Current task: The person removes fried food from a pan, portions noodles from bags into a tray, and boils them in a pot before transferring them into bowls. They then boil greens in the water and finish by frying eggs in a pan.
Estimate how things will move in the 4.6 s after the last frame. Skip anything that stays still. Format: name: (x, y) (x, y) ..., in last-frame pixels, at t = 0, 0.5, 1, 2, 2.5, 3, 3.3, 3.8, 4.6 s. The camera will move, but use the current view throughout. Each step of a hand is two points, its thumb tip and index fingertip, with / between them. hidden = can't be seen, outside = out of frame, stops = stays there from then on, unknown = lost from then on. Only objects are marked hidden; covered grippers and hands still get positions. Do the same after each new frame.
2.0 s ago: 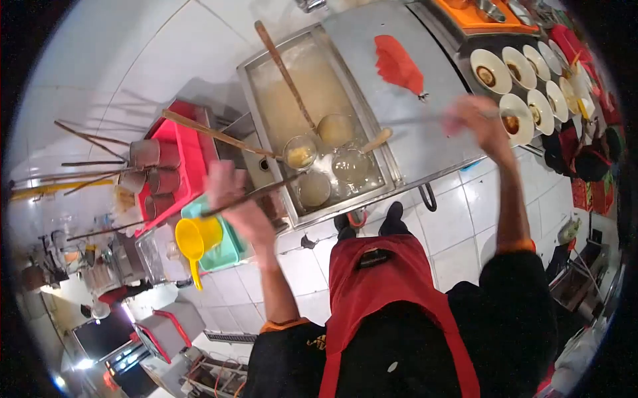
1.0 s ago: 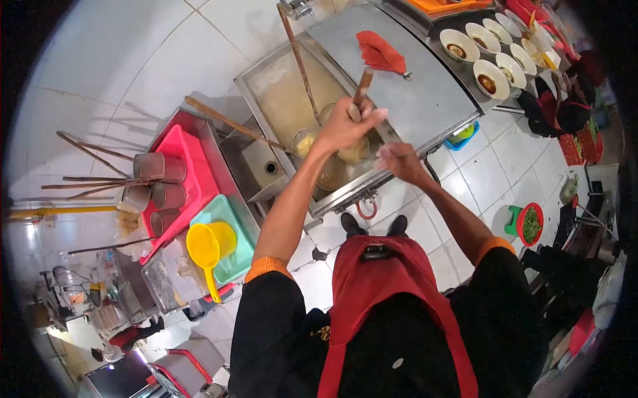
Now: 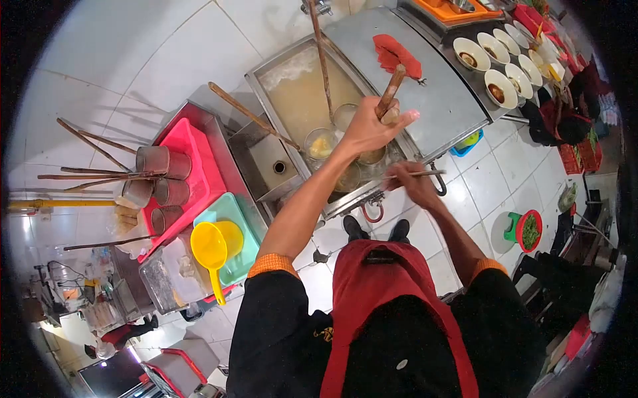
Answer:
metal noodle strainer with wooden handle: (371, 152) (399, 152) (407, 169) hidden hidden (378, 131) (360, 141) (349, 149) hidden
metal noodle strainer with dark handle: (346, 177) (348, 180) (350, 182) hidden hidden (339, 174) (337, 173) (330, 178) (330, 174)
long thin metal stirring utensil: (411, 175) hidden hidden hidden hidden (436, 152) (435, 144) (411, 106) (360, 140)
left hand: (416, 112)/(381, 120) (392, 108)/(383, 124) (379, 115)/(371, 133) (389, 115)/(381, 120) (375, 140)/(371, 149) (410, 212)/(389, 227) (404, 201)/(385, 216) (322, 145)/(305, 145) (377, 148)/(357, 156)
right hand: (395, 169)/(390, 178) (403, 166)/(401, 166) (402, 159)/(406, 163) (398, 144)/(405, 146) (445, 157)/(439, 155) (441, 141)/(441, 156) (429, 137)/(433, 148) (376, 113)/(374, 124) (350, 135)/(357, 139)

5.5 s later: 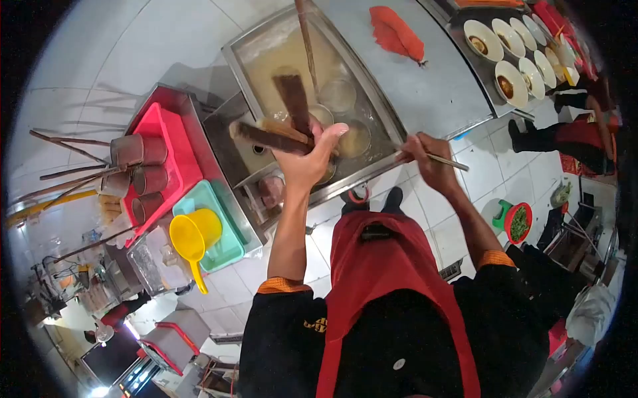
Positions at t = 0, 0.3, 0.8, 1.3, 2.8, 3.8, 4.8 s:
metal noodle strainer with wooden handle: (352, 138) (353, 134) (355, 152) (381, 199) (391, 183) (363, 135) (357, 124)
metal noodle strainer with dark handle: (321, 167) (324, 167) (306, 188) (324, 223) (335, 206) (347, 209) (351, 198)
metal noodle strainer with long light wooden handle: (317, 119) (322, 111) (304, 123) (328, 138) (339, 132) (290, 115) (289, 133)
long thin metal stirring utensil: (431, 156) (388, 200) (487, 173) (464, 186) hidden hidden hidden
left hand: (338, 118)/(319, 135) (338, 71)/(333, 96) (322, 170)/(317, 191) (399, 263)/(380, 278) (462, 262)/(446, 265) (346, 207)/(344, 216) (346, 194)/(348, 208)
right hand: (412, 139)/(408, 151) (365, 177)/(369, 183) (531, 180)/(507, 189) (450, 166)/(433, 166) (372, 208)/(385, 217) (365, 163)/(364, 155) (361, 156)/(364, 152)

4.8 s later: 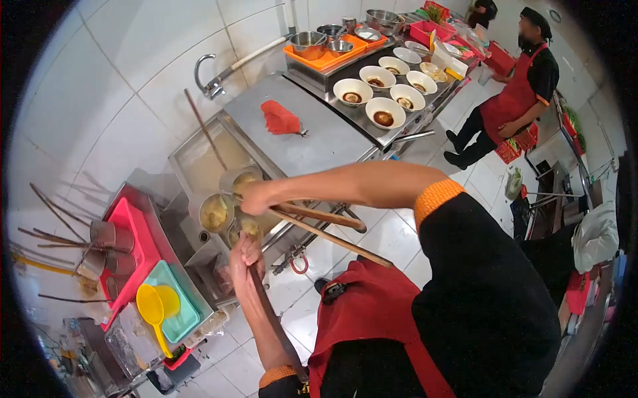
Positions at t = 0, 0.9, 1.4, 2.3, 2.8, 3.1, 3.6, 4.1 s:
metal noodle strainer with wooden handle: (240, 183) (396, 46) (388, 52) (434, 16) (449, 21) (442, 19) (359, 21) (79, 217)
metal noodle strainer with dark handle: (245, 233) (264, 200) (260, 201) (414, 38) (422, 63) (425, 48) (339, 149) (101, 281)
metal noodle strainer with long light wooden handle: (216, 213) (380, 55) (372, 62) (425, 11) (441, 14) (434, 17) (345, 60) (96, 243)
left hand: (241, 231)/(244, 239) (243, 208)/(252, 203) (244, 212)/(253, 204) (417, 39)/(416, 39) (438, 82)/(441, 90) (443, 69)/(445, 75) (378, 208)/(370, 215) (106, 312)/(104, 315)
right hand: (246, 203)/(253, 202) (415, 67)/(412, 62) (407, 81)/(406, 74) (438, 19)/(442, 23) (469, 35)/(465, 37) (465, 39)/(458, 37) (425, 68)/(415, 54) (106, 193)/(99, 197)

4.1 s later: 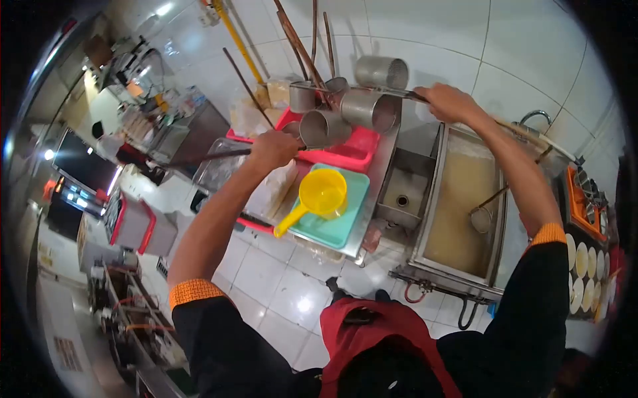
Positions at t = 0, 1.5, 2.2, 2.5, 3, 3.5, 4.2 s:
left hand: (291, 150)/(283, 149) (536, 322)/(535, 315) (599, 296)/(599, 289) (602, 303)/(601, 297) (597, 312)/(597, 306) (581, 304)/(581, 300) (588, 309)/(587, 309)
right hand: (435, 102)/(421, 91) (575, 317)/(577, 312) (608, 273)/(608, 270) (613, 270)/(613, 266) (602, 267)/(603, 262) stops

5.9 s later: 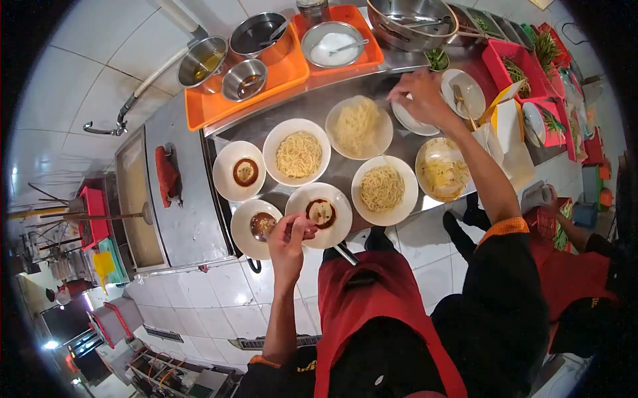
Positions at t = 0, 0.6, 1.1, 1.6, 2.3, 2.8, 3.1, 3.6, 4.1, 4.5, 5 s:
white noodle bowl: (384, 190) (384, 190) (384, 189) (383, 191) (385, 190) (386, 188) (384, 190) (385, 190) (385, 191) (400, 189) (412, 176)
metal fork: (391, 98) (391, 96) (411, 180) (412, 186) (405, 191) (412, 150) (398, 125) (399, 99) (402, 188) (441, 186) (478, 194)
left hand: (301, 217)/(307, 211) (324, 200)/(327, 194) (376, 221)/(382, 212) (374, 222)/(379, 214) (379, 221)/(384, 216) (377, 213)/(383, 209) (375, 213)/(380, 209) (374, 209)/(380, 206) (374, 214)/(379, 207) (377, 208)/(381, 201) (384, 183)/(389, 183)
right hand: (396, 94)/(396, 97) (399, 95)/(397, 96) (418, 187)/(414, 181) (417, 190)/(412, 183) (413, 190)/(410, 187) (425, 155)/(419, 146) (404, 125)/(400, 124) (417, 109)/(407, 97) (406, 186)/(404, 184) (471, 173)/(468, 171) (487, 221)/(491, 204)

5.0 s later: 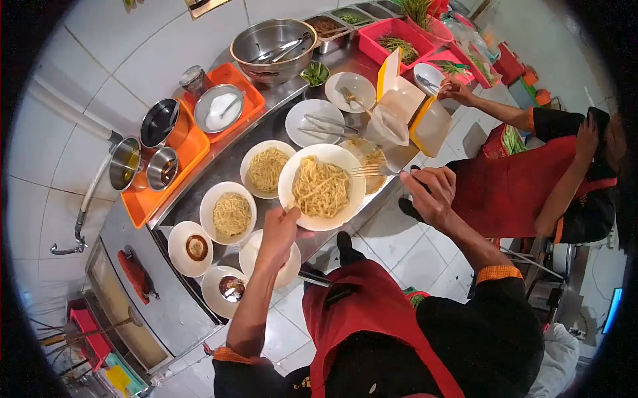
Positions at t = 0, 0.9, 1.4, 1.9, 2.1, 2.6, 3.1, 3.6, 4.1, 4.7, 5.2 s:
white noodle bowl: (322, 187) (421, 149) (416, 71) (408, 40) (340, 106) (313, 208) stops
white noodle bowl: (228, 213) (228, 213) (228, 213) (228, 213) (228, 213) (228, 213) (228, 213) (226, 214) (226, 214) (234, 203) (269, 200)
metal fork: (383, 171) (452, 144) (423, 72) (432, 55) (365, 71) (269, 138) (240, 184) (229, 200) (227, 183) (231, 185) (270, 161)
left hand: (299, 206)/(306, 204) (401, 150)/(398, 142) (404, 69)/(404, 51) (385, 55)/(378, 33) (328, 132)/(315, 118) (318, 230)/(310, 225) (210, 251)/(211, 249) (219, 244)/(223, 233) (216, 238)/(225, 230) (215, 227)/(214, 218) (226, 214)/(245, 206)
right hand: (407, 188)/(398, 173) (472, 149)/(466, 143) (433, 68)/(430, 67) (456, 75)/(449, 62) (405, 72)/(392, 61) (286, 132)/(279, 135) (257, 176)/(252, 174) (242, 196)/(236, 192) (234, 176)/(229, 175) (239, 175)/(235, 174) (294, 153)/(289, 152)

